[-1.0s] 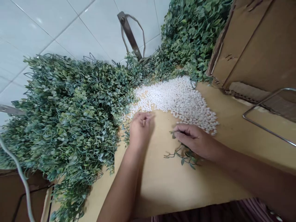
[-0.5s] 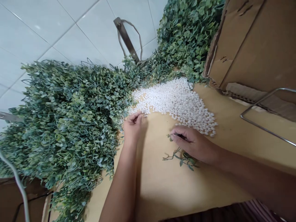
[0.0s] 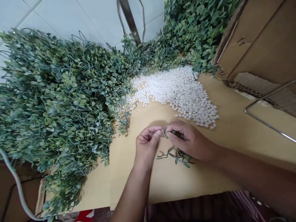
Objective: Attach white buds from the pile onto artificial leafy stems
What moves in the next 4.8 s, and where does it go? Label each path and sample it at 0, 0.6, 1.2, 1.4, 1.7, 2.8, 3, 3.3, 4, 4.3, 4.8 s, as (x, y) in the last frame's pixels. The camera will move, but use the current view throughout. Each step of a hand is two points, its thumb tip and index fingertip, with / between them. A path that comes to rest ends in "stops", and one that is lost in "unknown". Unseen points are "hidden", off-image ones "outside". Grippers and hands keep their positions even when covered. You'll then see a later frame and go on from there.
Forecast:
left hand: (163, 131)/(160, 129) (164, 133)/(160, 127) (166, 133)/(164, 128) (166, 133)/(166, 129) (167, 132)/(165, 130) (164, 133)/(167, 129) (164, 133)/(166, 129) (163, 133)/(168, 129) (169, 133)/(166, 132) (169, 133)/(167, 131) (167, 132)/(164, 131)

